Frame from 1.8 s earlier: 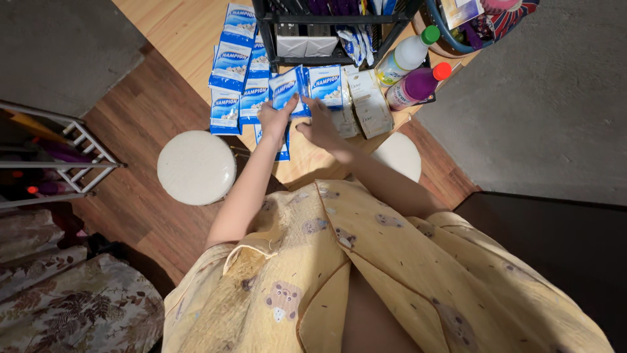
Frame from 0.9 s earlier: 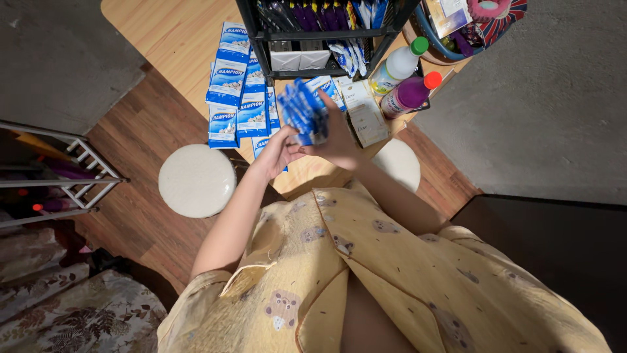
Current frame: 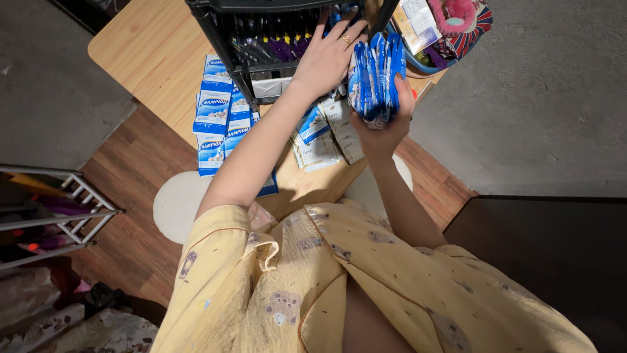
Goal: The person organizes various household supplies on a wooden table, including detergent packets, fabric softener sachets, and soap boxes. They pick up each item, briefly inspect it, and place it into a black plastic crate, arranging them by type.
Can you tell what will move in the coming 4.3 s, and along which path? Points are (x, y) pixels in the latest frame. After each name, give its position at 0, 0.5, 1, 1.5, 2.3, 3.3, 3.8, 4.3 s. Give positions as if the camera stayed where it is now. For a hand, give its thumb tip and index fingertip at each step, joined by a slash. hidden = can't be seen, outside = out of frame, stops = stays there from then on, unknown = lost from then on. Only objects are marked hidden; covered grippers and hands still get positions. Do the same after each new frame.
thick bundle of blue Champion sachets: (376, 78) (378, 43) (363, 22) (354, 19) (349, 26) (339, 48) (334, 60) (334, 60)
small blue Champion sachet pack: (312, 125) (312, 125) (312, 125) (312, 125) (312, 125) (306, 125) (307, 131) (294, 72)
left hand: (352, 56)/(365, 32) (344, 45)/(350, 25) (331, 50)/(338, 23) (336, 58)/(332, 42) (333, 55)/(332, 33) (259, 156)/(248, 148) (285, 153)/(278, 146) (298, 106)/(277, 71)
right hand: (354, 110)/(400, 81) (351, 91)/(395, 52) (338, 62)/(380, 29) (338, 36)/(370, 13) (344, 52)/(368, 22) (311, 140)/(320, 116) (326, 126)/(327, 123) (311, 104)/(308, 94)

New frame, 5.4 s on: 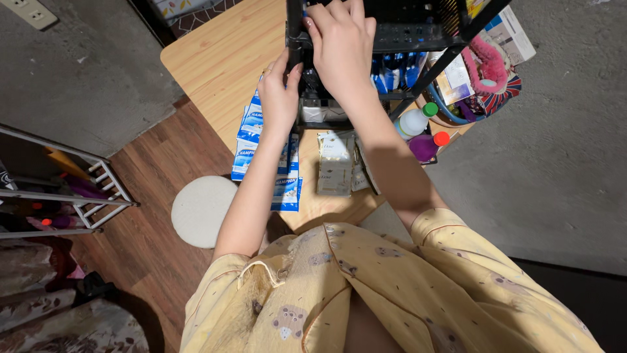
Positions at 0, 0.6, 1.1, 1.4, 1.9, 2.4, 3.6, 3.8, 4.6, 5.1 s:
blue Champion sachet strip: (253, 118) (253, 118) (253, 118) (253, 118) (258, 110) (253, 94) (332, 111) (351, 117) (349, 117) (318, 118)
left hand: (298, 69)/(290, 49) (284, 120)/(273, 107) (297, 183)/(262, 162) (281, 175)/(263, 167) (250, 124)/(252, 128) (247, 105)/(244, 96) (335, 140)/(341, 119) (355, 148)/(353, 115) (319, 131)/(328, 124) (305, 102)/(327, 86)
right hand: (309, 21)/(311, 16) (331, 83)/(332, 67) (305, 171)/(303, 154) (295, 175)/(299, 154) (293, 169)/(292, 155) (293, 145)/(290, 145) (344, 133)/(360, 117) (354, 136)/(366, 120) (391, 135)/(398, 127) (346, 157)/(349, 145)

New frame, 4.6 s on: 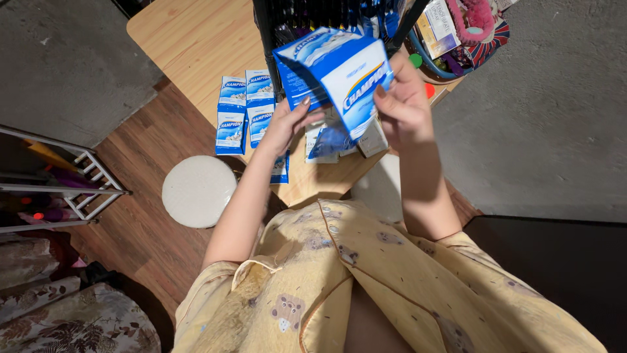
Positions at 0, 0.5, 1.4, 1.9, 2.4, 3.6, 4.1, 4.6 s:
blue Champion sachet strip: (333, 80) (300, 82) (319, 95) (275, 93) (299, 97) outside outside outside
left hand: (303, 99)/(313, 91) (282, 63)/(305, 44) (329, 121)/(320, 93) (276, 84)/(267, 67) (295, 102)/(308, 91) (295, 31)/outside (289, 35)/outside (288, 38)/outside
right hand: (378, 91)/(385, 81) (332, 123)/(336, 110) (334, 78)/(355, 66) (338, 155)/(322, 135) (309, 113)/(328, 66) outside unknown

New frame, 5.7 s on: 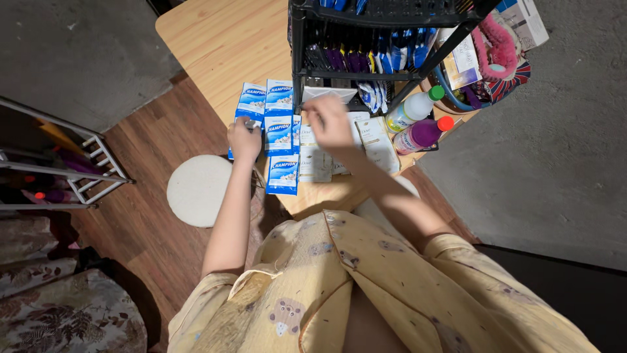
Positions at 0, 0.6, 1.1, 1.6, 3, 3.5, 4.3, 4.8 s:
blue Champion sachet strip: (249, 113) (252, 122) (251, 123) (345, 137) (391, 105) (371, 101) (370, 107) (373, 103)
left hand: (257, 124)/(249, 117) (253, 146)/(238, 146) (234, 96)/(229, 101) (310, 131)/(300, 128) (355, 97)/(375, 68) (299, 64)/(307, 33) (325, 103)/(331, 65) (325, 106)/(327, 74)
right hand: (311, 112)/(307, 107) (291, 163)/(285, 147) (292, 138)/(285, 121) (361, 76)/(320, 85) (368, 141)/(360, 124) (360, 162)/(360, 153) (359, 124)/(365, 87) (376, 142)/(366, 101)

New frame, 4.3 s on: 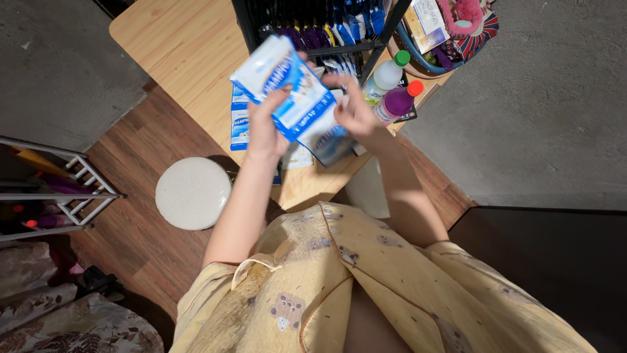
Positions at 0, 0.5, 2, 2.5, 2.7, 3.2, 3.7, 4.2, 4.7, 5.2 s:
blue Champion sachet strip: (241, 116) (241, 116) (241, 116) (241, 116) (241, 116) (241, 121) (227, 113) (245, 114) (309, 114) (334, 107)
left hand: (289, 96)/(289, 54) (290, 98)/(288, 65) (312, 51)/(291, 23) (266, 91)/(267, 82) (249, 116)/(244, 113) (265, 146)/(236, 139) (233, 117)/(233, 116) (271, 113)/(250, 86) (324, 154)/(305, 105) (294, 130)/(273, 92)
right hand: (327, 112)/(329, 72) (345, 128)/(330, 87) unknown

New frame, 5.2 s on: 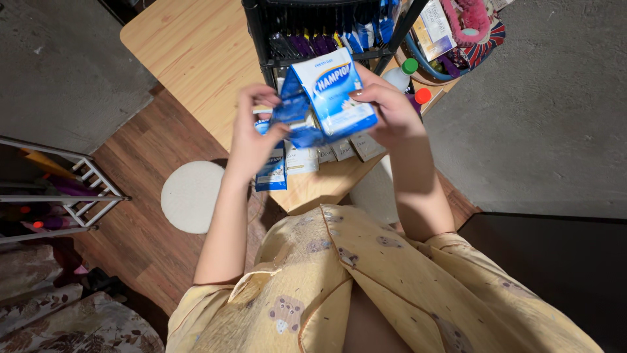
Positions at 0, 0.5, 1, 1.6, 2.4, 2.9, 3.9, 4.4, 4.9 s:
blue Champion sachet strip: (325, 98) (340, 112) (291, 102) (302, 101) (290, 103) (319, 92) (475, 34) outside outside
left hand: (294, 128)/(273, 91) (294, 105)/(299, 101) (273, 80)/(282, 42) (284, 92)/(280, 63) (284, 96)/(272, 68) (306, 94)/(314, 80) (396, 0)/outside outside (328, 2)/outside
right hand: (355, 97)/(327, 68) (371, 111)/(348, 70) (331, 150)/(319, 135) (362, 133)/(367, 113) (336, 137)/(326, 101) (330, 104)/(346, 77) (453, 59)/(445, 36) outside outside

